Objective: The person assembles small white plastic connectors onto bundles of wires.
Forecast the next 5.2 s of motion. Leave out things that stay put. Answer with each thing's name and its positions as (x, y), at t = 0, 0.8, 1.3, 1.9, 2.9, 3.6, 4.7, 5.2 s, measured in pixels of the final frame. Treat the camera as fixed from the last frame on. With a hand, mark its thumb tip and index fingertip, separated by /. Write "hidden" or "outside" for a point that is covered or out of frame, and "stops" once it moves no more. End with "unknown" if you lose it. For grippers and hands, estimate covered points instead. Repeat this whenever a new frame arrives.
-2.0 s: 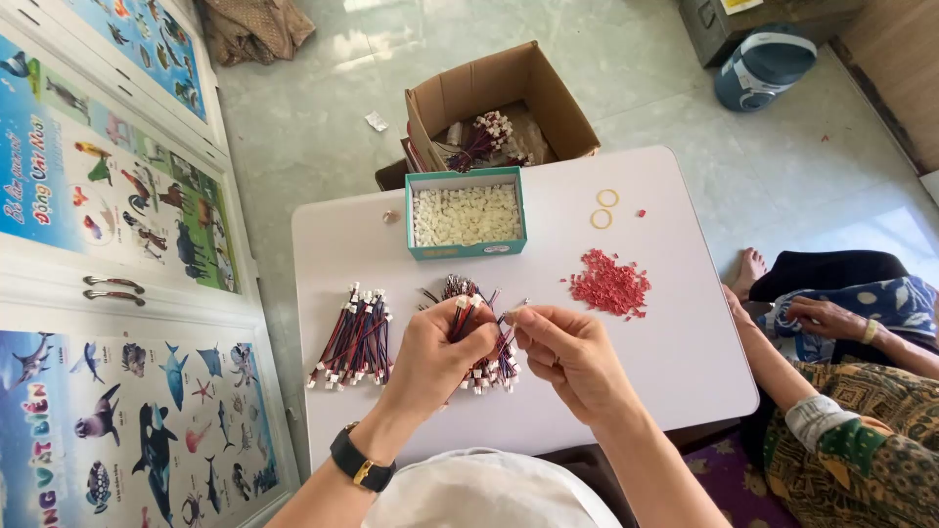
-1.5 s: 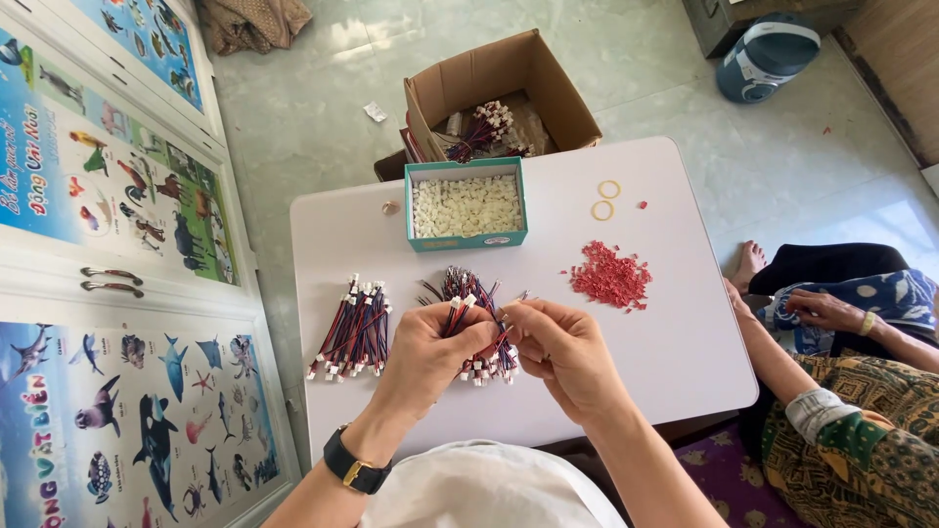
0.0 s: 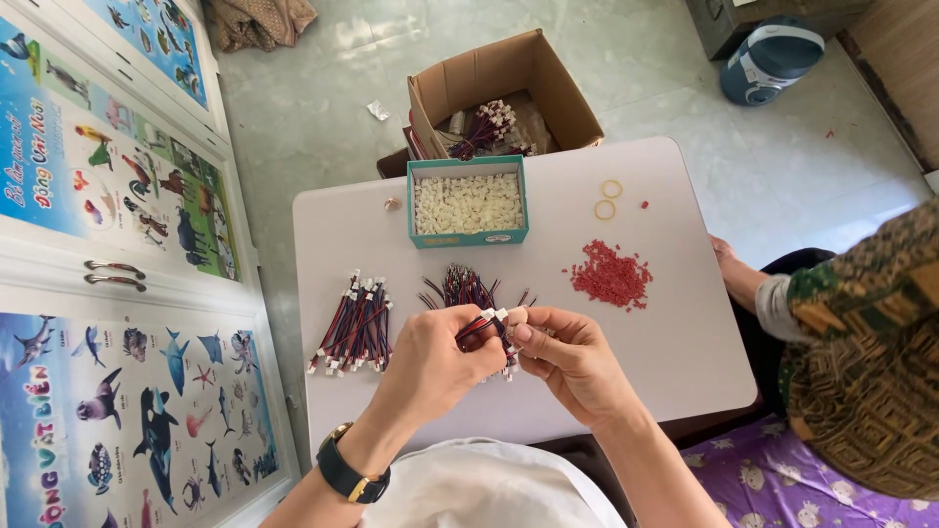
bundle of red and black wires with white connectors: (475, 327) (469, 316) (473, 330) (468, 311) (488, 350) (447, 296) (467, 331) (465, 337)
red and black wire lead: hidden hidden hidden hidden (538, 316) (490, 330) (486, 372) (494, 362)
left hand: (497, 344)/(485, 351) (493, 336)/(484, 347) (492, 329)/(489, 322) (489, 335)/(474, 341) (499, 354)/(501, 336) (480, 293)/(485, 306) (494, 341)/(492, 355) (491, 344)/(486, 355)
right hand: (524, 328)/(509, 320) (519, 323)/(504, 317) (520, 317)/(510, 314) (520, 321)/(508, 312) (514, 334)/(500, 348) (473, 385)/(469, 403) (527, 314)/(518, 313) (525, 314)/(513, 323)

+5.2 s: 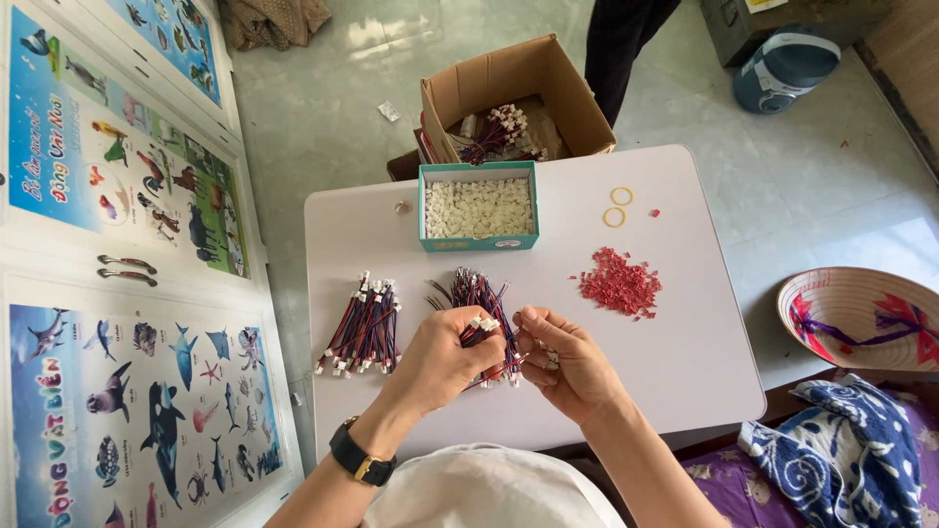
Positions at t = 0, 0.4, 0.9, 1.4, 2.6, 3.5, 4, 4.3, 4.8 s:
bundle of red and black wires with white connectors: (474, 333) (474, 334) (477, 333) (478, 330) (464, 322) (464, 315) (458, 306) (463, 340) (461, 327)
handful of small white connectors: (550, 358) (555, 359) (552, 363) hidden hidden hidden (544, 350) (536, 371) (539, 366)
red and black wire lead: (502, 359) (508, 349) (510, 355) (508, 354) (480, 368) (498, 339) hidden hidden hidden
left hand: (500, 341)/(494, 352) (498, 343)/(495, 354) (497, 342)/(492, 357) (499, 345)/(490, 361) (495, 345)/(483, 352) (495, 340)/(482, 349) (471, 311)/(472, 324) (470, 350)/(462, 334) (492, 337)/(492, 347)
right hand: (534, 313)/(521, 321) (534, 320)/(520, 316) (529, 328)/(514, 325) (530, 330)/(516, 321) (527, 331)/(516, 323) (514, 336)/(504, 330) (525, 313)/(513, 310) (514, 338)/(499, 342) (499, 349)/(493, 366)

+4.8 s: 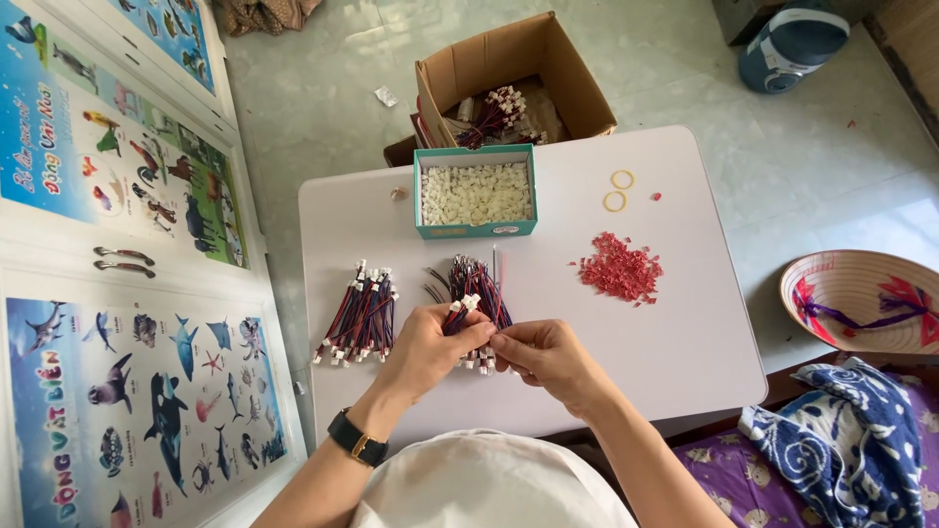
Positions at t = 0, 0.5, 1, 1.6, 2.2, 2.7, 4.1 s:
bundle of red and black wires with white connectors: (456, 317) (443, 293) (451, 306) (463, 319) (459, 314) (469, 312) (467, 309)
handful of small white connectors: (536, 355) (540, 348) (545, 341) (549, 346) (554, 351) (555, 349) hidden
red and black wire lead: (496, 290) (480, 328) (478, 352) (496, 333) (464, 370) (472, 371) (506, 319)
left hand: (488, 326)/(489, 337) (480, 301)/(483, 309) (493, 319)/(496, 328) (499, 327)/(495, 341) (493, 336)/(489, 353) (502, 335)/(497, 352) (495, 315)/(486, 320)
right hand: (495, 338)/(490, 356) (498, 337)/(491, 349) (524, 297)/(505, 298) (521, 306)/(507, 318) (529, 305)/(512, 306) (529, 316)/(519, 316) (531, 310)/(524, 300)

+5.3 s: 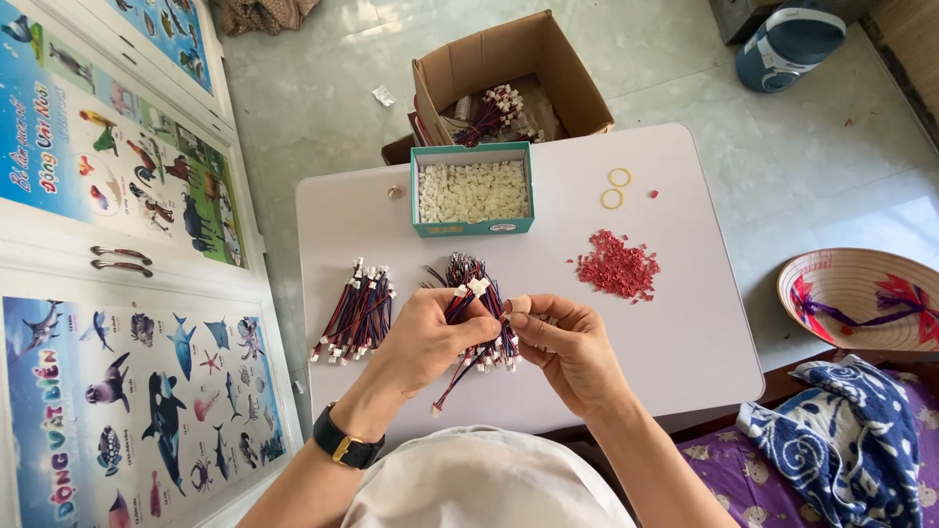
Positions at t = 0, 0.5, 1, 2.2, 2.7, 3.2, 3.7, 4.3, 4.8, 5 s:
bundle of red and black wires with white connectors: (462, 302) (445, 325) (448, 327) (460, 314) (461, 324) (458, 311) (456, 309) (472, 322) stops
handful of small white connectors: hidden (550, 343) (525, 375) hidden hidden hidden (544, 342) (553, 361) hidden hidden
red and black wire lead: hidden hidden (512, 314) (500, 314) (500, 324) (476, 366) (494, 334) (505, 340) stops
left hand: (495, 324)/(484, 339) (458, 342)/(445, 313) (480, 335)/(477, 338) (491, 317)/(473, 327) (489, 333)/(484, 346) (496, 325)/(490, 338) (490, 322)/(487, 325) (501, 337)/(499, 349) (492, 340)/(488, 350) (495, 338)/(489, 350)
right hand: (520, 316)/(514, 308) (530, 307)/(516, 309) (497, 338)/(488, 358) (513, 313)/(505, 316) (526, 301)/(515, 310) (525, 302)/(516, 311) (542, 319)/(501, 300) (532, 315)/(514, 324) (528, 325)/(502, 314) (528, 327)/(506, 314)

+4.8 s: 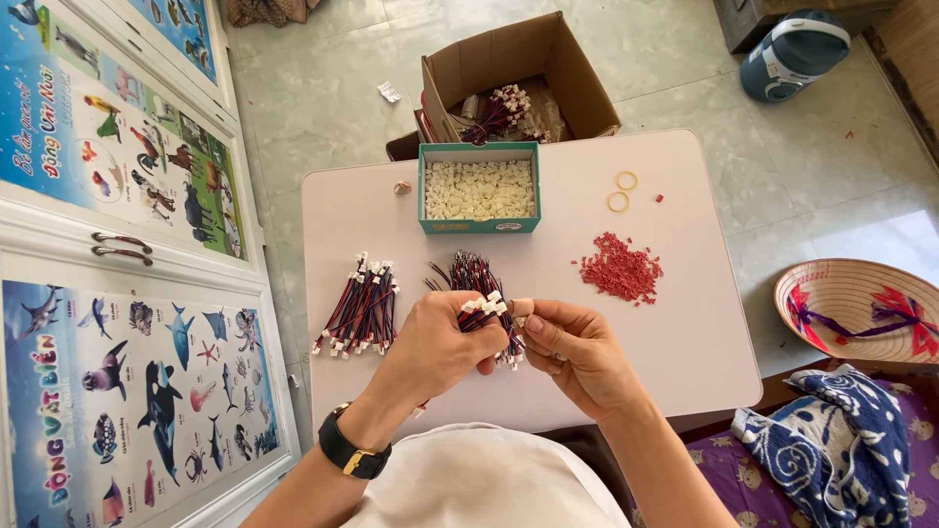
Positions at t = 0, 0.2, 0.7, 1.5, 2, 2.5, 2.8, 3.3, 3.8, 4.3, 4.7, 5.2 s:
bundle of red and black wires with white connectors: (475, 315) (478, 314) (472, 310) (465, 305) (444, 293) (467, 323) (460, 319) (461, 302) (465, 315) (432, 280) (466, 311) (460, 305)
handful of small white connectors: hidden hidden hidden hidden hidden hidden hidden hidden (537, 344) (522, 359) (538, 345) (561, 324)
red and black wire lead: hidden hidden hidden hidden (521, 345) (519, 337) (526, 316) (498, 275) (503, 278) (473, 322) (506, 323) (475, 367)
left hand: (498, 334)/(494, 345) (502, 333)/(496, 345) (506, 319)/(496, 331) (504, 321)/(496, 326) (472, 289)/(471, 312) (470, 324)/(481, 311) (488, 334)/(474, 346) (497, 318)/(494, 317) (493, 328)/(490, 326) (468, 278)/(473, 281) (501, 325)/(502, 333) (501, 315)/(505, 326)
right hand: (535, 321)/(508, 309) (534, 323)/(512, 310) (532, 316)/(515, 305) (531, 311)/(514, 303) (530, 336)/(533, 340) (531, 351)/(531, 345) (545, 323)/(540, 311) (512, 320)/(502, 330) (496, 342)/(495, 349) (475, 370)/(476, 370) (533, 296)/(518, 303) (524, 304)/(508, 308)

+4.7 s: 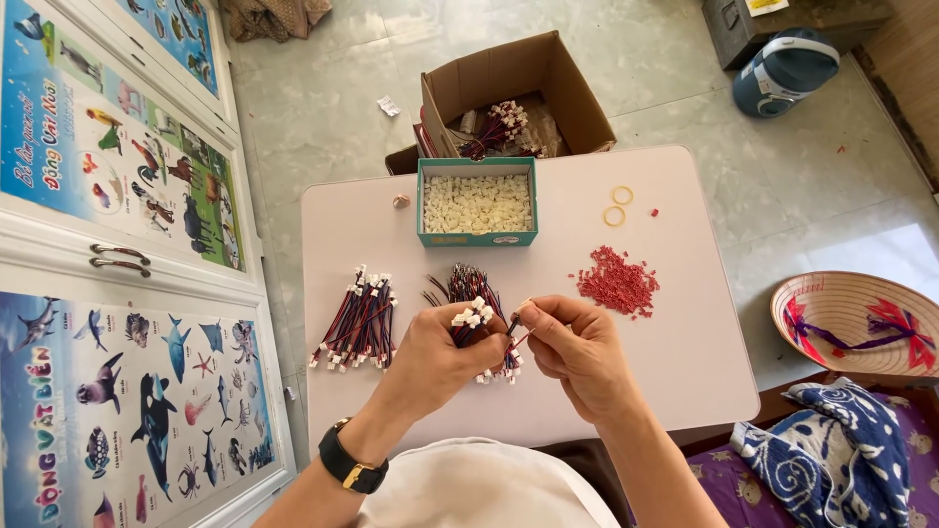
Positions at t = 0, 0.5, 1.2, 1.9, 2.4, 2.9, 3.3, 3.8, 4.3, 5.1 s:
bundle of red and black wires with white connectors: (467, 326) (461, 320) (469, 324) (474, 326) (469, 318) (469, 324) (462, 316) (459, 312) (471, 334) (427, 290)
handful of small white connectors: (538, 359) (561, 339) (547, 364) (558, 336) (548, 336) (560, 336) (555, 335) hidden hidden hidden
red and black wire lead: (506, 337) (476, 381) (508, 351) (510, 351) (473, 374) (511, 338) (475, 367) hidden hidden hidden
red and black wire lead: hidden hidden hidden hidden hidden hidden hidden hidden (517, 317) (475, 336)
left hand: (502, 339)/(503, 347) (502, 330)/(506, 341) (503, 341)/(498, 355) (502, 349)/(495, 363) (500, 343)/(496, 356) (501, 336)/(492, 338) (504, 339)/(494, 351) (484, 309)/(488, 326) (504, 346)/(504, 356) (466, 288)/(474, 293)
right hand: (534, 310)/(518, 317) (524, 318)/(509, 322) (530, 329)/(519, 322) (538, 328)/(527, 327) (524, 332)/(512, 329) (537, 327)/(525, 323) (536, 333)/(525, 327) (524, 333)/(517, 344) (534, 360)/(531, 369) (486, 390)/(483, 391)

